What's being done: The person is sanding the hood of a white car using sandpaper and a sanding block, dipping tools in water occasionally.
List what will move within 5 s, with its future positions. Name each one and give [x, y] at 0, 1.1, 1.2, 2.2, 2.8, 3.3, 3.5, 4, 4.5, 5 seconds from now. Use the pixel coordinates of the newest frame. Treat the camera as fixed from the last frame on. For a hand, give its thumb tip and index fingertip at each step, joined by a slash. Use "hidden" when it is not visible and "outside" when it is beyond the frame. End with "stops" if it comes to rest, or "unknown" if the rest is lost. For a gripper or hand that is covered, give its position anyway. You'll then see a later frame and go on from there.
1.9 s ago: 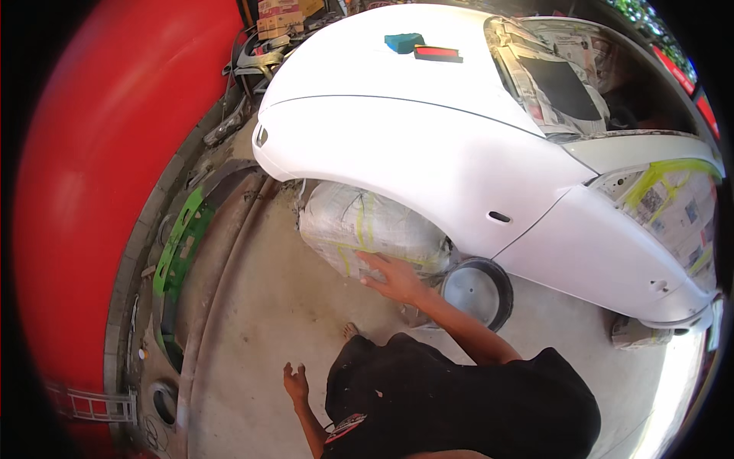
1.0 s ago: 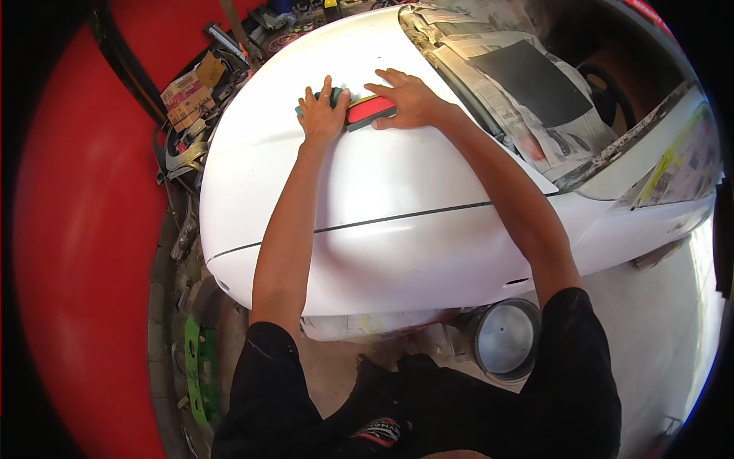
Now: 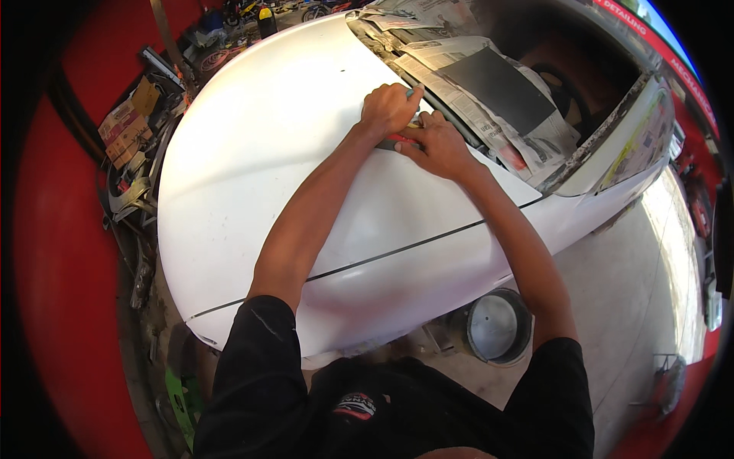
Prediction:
blue sponge: [406, 96] [250, 130] [251, 131] [246, 139] [251, 145] [229, 137] [227, 131] [233, 137] [235, 135] [245, 144]
red and black sanding block: [399, 139] [356, 69] [381, 94] [345, 82] [320, 56] [312, 58] [308, 82] [313, 100] [300, 69] [301, 122]
folded gray and yellow sandpaper: [391, 145] [351, 71] [375, 98] [338, 85] [313, 60] [308, 59] [303, 85] [310, 105] [296, 71] [299, 129]
left hand: [413, 89]/[393, 104] [268, 135]/[252, 117] [264, 137]/[249, 117] [262, 148]/[250, 123] [264, 155]/[253, 124] [240, 141]/[229, 123] [237, 135]/[226, 119] [243, 147]/[231, 121] [245, 141]/[233, 122] [253, 148]/[243, 131]
right hand: [399, 150]/[401, 140] [356, 72]/[355, 64] [381, 102]/[374, 87] [346, 88]/[344, 74] [317, 63]/[320, 60] [313, 60]/[318, 54] [307, 87]/[308, 78] [315, 106]/[304, 96] [299, 71]/[304, 64] [301, 126]/[291, 113]

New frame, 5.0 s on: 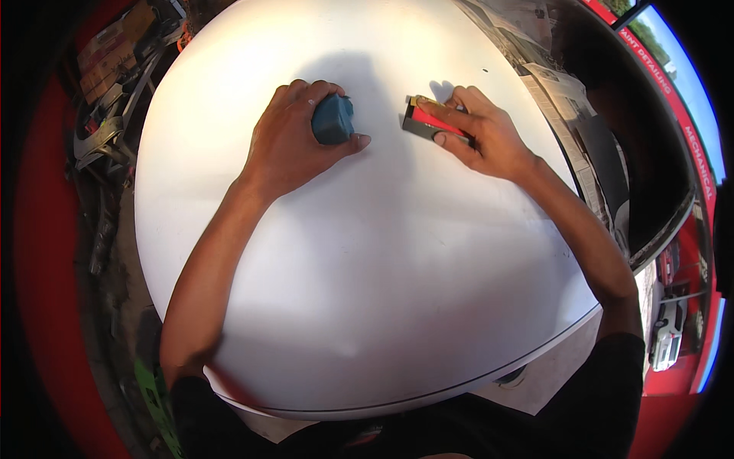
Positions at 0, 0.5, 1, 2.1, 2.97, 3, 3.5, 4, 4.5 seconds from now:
blue sponge: [333, 119] [291, 88] [315, 88] [318, 84] [326, 28] [332, 26] [297, 67] [307, 88] [284, 96]
red and black sanding block: [437, 122] [379, 32] [403, 85] [357, 25] [354, 44] [354, 45] [353, 59] [353, 17] [371, 106]
folded gray and yellow sandpaper: [428, 129] [373, 32] [393, 91] hidden hidden hidden hidden [344, 20] [362, 112]
left hand: [354, 135]/[337, 97] [309, 104]/[290, 68] [331, 109]/[306, 70] [363, 117]/[312, 73] [355, 39]/[313, 44] [354, 49]/[311, 50] [316, 82]/[296, 70] [331, 106]/[290, 64] [311, 117]/[278, 68]
right hand: [441, 131]/[426, 101] [380, 39]/[381, 26] [403, 97]/[391, 74] [353, 26]/[345, 15] [375, 38]/[371, 34] [360, 28]/[359, 27] [333, 71]/[322, 52] [352, 25]/[350, 17] [380, 118]/[367, 88]

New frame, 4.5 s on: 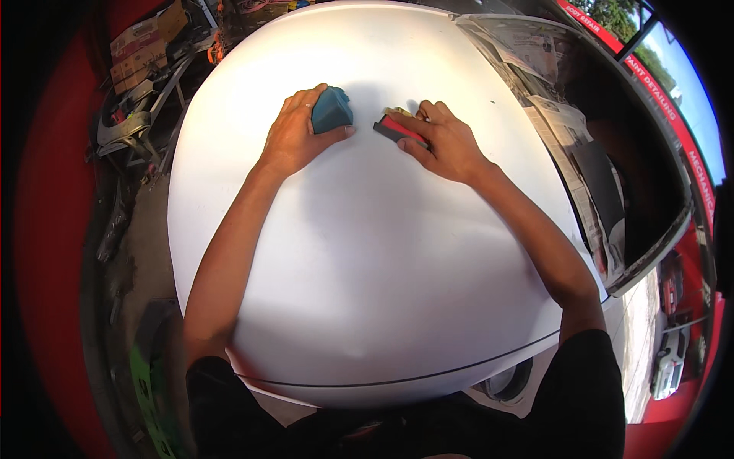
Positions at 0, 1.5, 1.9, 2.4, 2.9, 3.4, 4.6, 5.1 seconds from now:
blue sponge: [331, 110] [365, 125] [353, 118] [357, 125] [359, 116] [356, 122] stops
red and black sanding block: [403, 129] [439, 43] [453, 114] [473, 136] [493, 160] hidden [502, 89] [549, 169]
folded gray and yellow sandpaper: [395, 133] [434, 42] [445, 116] [465, 137] [485, 161] hidden [496, 86] [543, 169]
left hand: [353, 131]/[329, 87] [365, 155]/[366, 95] [360, 137]/[355, 93] [363, 146]/[365, 98] [367, 136]/[357, 88] [365, 140]/[363, 95] [359, 139]/[359, 96] [352, 136]/[359, 92]
right hand: [409, 139]/[400, 114] [432, 44]/[438, 44] [456, 125]/[453, 104] [452, 56]/[457, 55] [492, 168]/[486, 142] [472, 56]/[478, 53] [499, 89]/[501, 81] [549, 175]/[551, 156]

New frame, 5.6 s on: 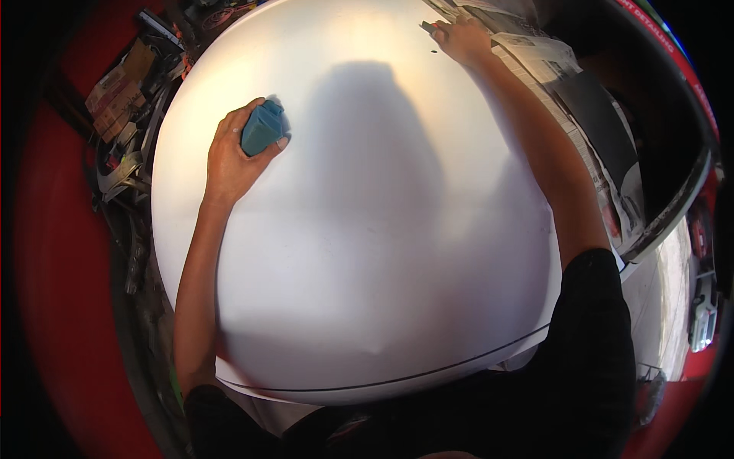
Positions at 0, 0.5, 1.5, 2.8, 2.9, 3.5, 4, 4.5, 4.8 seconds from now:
blue sponge: [263, 127] [273, 132] [159, 235] [294, 132] [362, 114] [419, 128] [470, 147] stops
red and black sanding block: [434, 30] [405, 124] [459, 178] [449, 78] [461, 62] [456, 85] [486, 79] [483, 134] [422, 96]
folded gray and yellow sandpaper: [429, 29] [399, 132] [450, 185] [440, 81] [452, 59] [456, 85] [490, 79] [490, 130] [427, 94]
left hand: [282, 140]/[260, 100] [295, 140]/[284, 110] [173, 218]/[152, 221] [319, 139]/[277, 108] [384, 128]/[341, 87] [399, 96]/[385, 87] [429, 91]/[410, 58] [486, 102]/[489, 101] [396, 61]/[426, 75]
right hand: [437, 33]/[441, 21] [409, 139]/[386, 115] [454, 190]/[429, 165] [459, 101]/[452, 75] [466, 77]/[461, 53] [477, 58]/[443, 66] [514, 58]/[467, 47] [503, 91]/[464, 101] [476, 99]/[420, 127]

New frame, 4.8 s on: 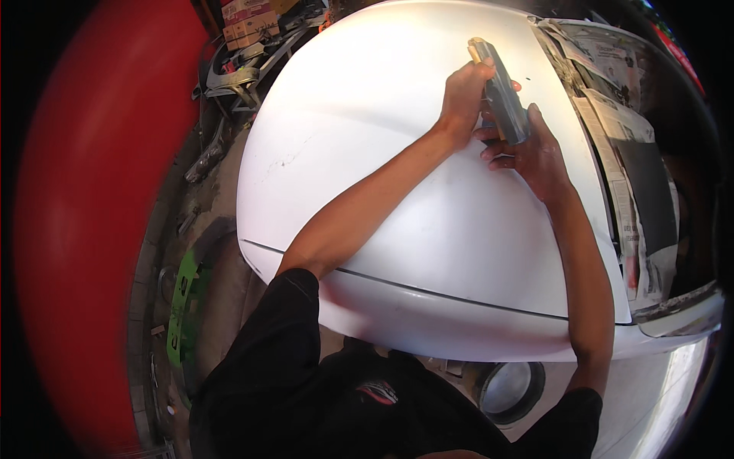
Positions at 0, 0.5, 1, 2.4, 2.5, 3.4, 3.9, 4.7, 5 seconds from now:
red and black sanding block: [499, 92] [454, 81] [473, 78] hidden hidden hidden hidden hidden [496, 112]
folded gray and yellow sandpaper: [502, 92] [466, 82] [487, 78] [508, 92] [506, 97] [512, 104] [512, 100] [527, 100] [533, 102]
left hand: [486, 62]/[507, 82] [440, 54]/[463, 63] [477, 71]/[478, 75] [498, 86]/[487, 86] [487, 84]/[478, 92] [491, 83]/[485, 95] [500, 86]/[494, 102] [506, 88]/[505, 102] [498, 101]/[480, 94]
right hand: [533, 105]/[493, 114] [481, 113]/[482, 110] [472, 116]/[476, 120] [524, 105]/[519, 121] [518, 106]/[516, 123] [528, 109]/[537, 130] [528, 109]/[533, 122] [553, 100]/[546, 105] [552, 100]/[542, 98]

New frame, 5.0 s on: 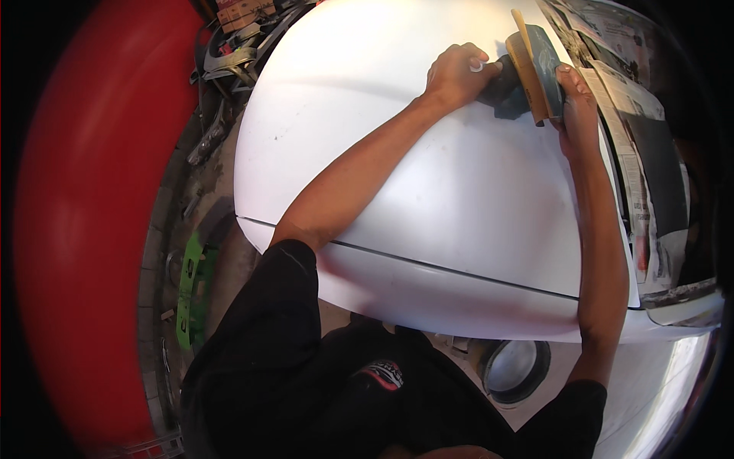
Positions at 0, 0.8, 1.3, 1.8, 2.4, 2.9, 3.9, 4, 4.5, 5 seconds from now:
red and black sanding block: [500, 80] [482, 83] [482, 83] [482, 83] [482, 83] [482, 83] [482, 83] [482, 83] hidden hidden
folded gray and yellow sandpaper: [539, 69] [513, 58] [504, 45] [497, 45] [507, 56] [498, 38] [518, 49] [525, 42] [490, 60] [488, 49]
left hand: [501, 67]/[483, 61] [494, 42]/[497, 50] [496, 36]/[491, 30] [479, 34]/[478, 40] [486, 40]/[477, 35] [472, 39]/[452, 14] [498, 60]/[511, 35] [479, 34]/[474, 8] [481, 46]/[468, 47] [444, 23]/[446, 31]
right hand: [559, 67]/[548, 65] [547, 51]/[535, 61] [534, 50]/[523, 58] [533, 44]/[514, 50] [535, 57]/[525, 68] [524, 52]/[523, 59] [540, 58]/[534, 58] [550, 57]/[544, 58] [525, 63]/[523, 65] [530, 57]/[525, 56]

